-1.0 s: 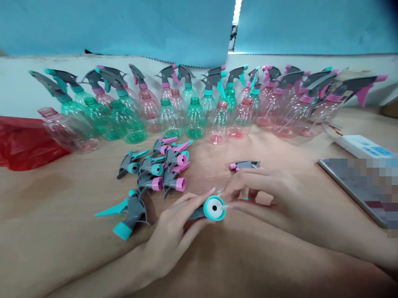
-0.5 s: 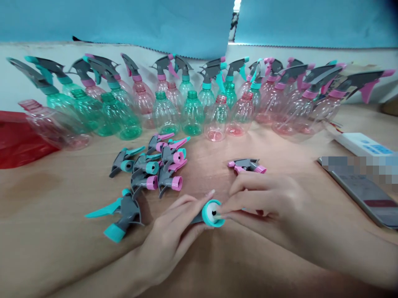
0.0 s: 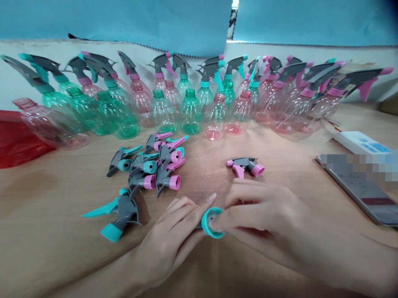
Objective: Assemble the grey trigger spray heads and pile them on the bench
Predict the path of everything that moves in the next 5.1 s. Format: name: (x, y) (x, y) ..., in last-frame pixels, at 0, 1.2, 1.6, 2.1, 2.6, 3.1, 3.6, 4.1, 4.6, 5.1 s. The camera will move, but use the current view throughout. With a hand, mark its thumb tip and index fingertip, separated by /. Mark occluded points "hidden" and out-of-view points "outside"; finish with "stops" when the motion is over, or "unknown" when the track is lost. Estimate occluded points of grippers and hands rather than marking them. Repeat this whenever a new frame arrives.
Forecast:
grey spray head with teal collar: (208, 222) (139, 169) (138, 165) (138, 160) stops
grey spray head with pink collar: (245, 166) (245, 166) (245, 166) (242, 169) (221, 193) (212, 200) (210, 201) (206, 213) (205, 227) (204, 226)
white ring gasket: hidden hidden hidden hidden hidden hidden (216, 189) (208, 202) (206, 220) (205, 219)
left hand: (205, 232)/(218, 201) (127, 169)/(140, 156) (148, 183)/(158, 160) (232, 190)/(243, 182) (229, 199)/(229, 180) (195, 181)/(202, 184) (188, 200)/(203, 190) (209, 213)/(207, 194) (213, 225)/(208, 208) (210, 225)/(213, 201)

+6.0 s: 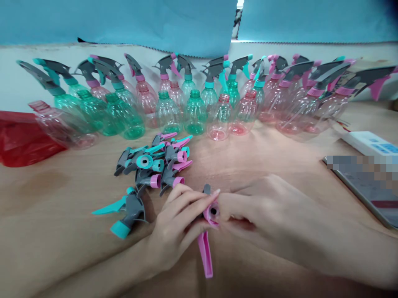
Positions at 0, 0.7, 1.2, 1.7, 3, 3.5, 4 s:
grey spray head with pink collar: (208, 219) (208, 214) (210, 215) (211, 219) (208, 214) (206, 210) (203, 209)
white ring gasket: (213, 211) hidden hidden hidden hidden hidden (222, 178)
left hand: (210, 222)/(220, 195) (207, 212)/(213, 194) (210, 215)/(209, 200) (215, 222)/(211, 211) (207, 216)/(210, 206) (204, 209)/(206, 203) (205, 205)/(203, 192)
right hand: (229, 210)/(241, 230) (216, 213)/(219, 202) (218, 212)/(224, 203) (225, 219)/(227, 213) (224, 220)/(226, 229) (217, 210)/(217, 223) (231, 174)/(233, 189)

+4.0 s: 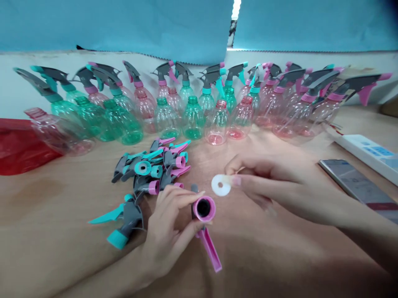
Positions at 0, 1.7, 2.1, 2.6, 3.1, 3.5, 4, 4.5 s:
white ring gasket: (221, 185) hidden (207, 208) (207, 211) (207, 212) stops
left hand: (205, 212)/(203, 198) (205, 215)/(205, 197) (206, 216)/(208, 199) (211, 219)/(211, 201) (212, 220)/(211, 202) (210, 221)/(213, 202) stops

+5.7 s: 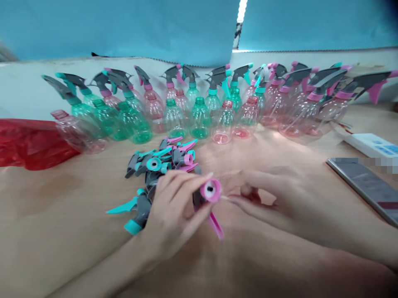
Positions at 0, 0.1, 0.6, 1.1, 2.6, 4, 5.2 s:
grey spray head with pink collar: (207, 198) (194, 182) (158, 155) hidden hidden hidden hidden
grey spray head with teal collar: hidden hidden hidden hidden (144, 228) (216, 203) (219, 209)
white ring gasket: (210, 190) (197, 174) hidden hidden hidden hidden hidden
white ring gasket: hidden hidden hidden hidden (152, 227) (221, 205) (225, 212)
left hand: (209, 197)/(212, 179) (198, 183)/(198, 166) (158, 153)/(156, 142) (145, 170)/(148, 157) (166, 224)/(161, 209) (223, 215)/(227, 202) (224, 218)/(229, 209)
right hand: (235, 201)/(235, 207) (235, 196)/(233, 199) (197, 189)/(195, 166) (157, 202)/(159, 161) (157, 228)/(159, 231) (233, 203)/(227, 213) (236, 209)/(228, 219)

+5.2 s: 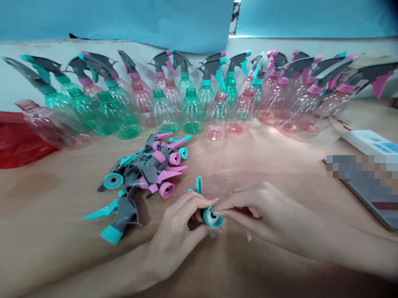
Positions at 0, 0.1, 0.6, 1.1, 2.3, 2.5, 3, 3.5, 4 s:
grey spray head with teal collar: (208, 214) (210, 217) (207, 212) (208, 213) (214, 213) (217, 214) (214, 210) (214, 210) (209, 213)
white ring gasket: (213, 218) (215, 221) (212, 215) (212, 216) hidden hidden (219, 216) (223, 217) (219, 213)
left hand: (213, 223)/(218, 214) (214, 224)/(219, 218) (211, 219)/(216, 207) (216, 223)/(219, 209) (222, 230)/(232, 214) (221, 229)/(236, 215) (221, 224)/(230, 201) (215, 220)/(229, 208) (214, 220)/(220, 206)
right hand: (226, 215)/(217, 226) (225, 215)/(220, 227) (230, 227)/(220, 238) (228, 217)/(216, 224) (233, 215)/(237, 235) (231, 221)/(236, 237) (225, 223)/(237, 214) (236, 226)/(236, 226) (236, 223)/(230, 234)

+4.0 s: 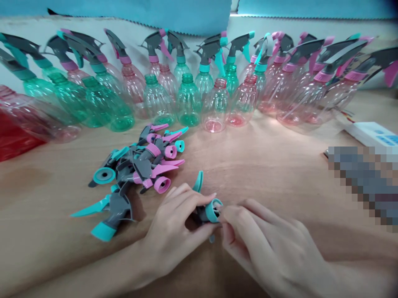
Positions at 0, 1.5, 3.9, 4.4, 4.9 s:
white ring gasket: (216, 209) (211, 206) hidden hidden (221, 235)

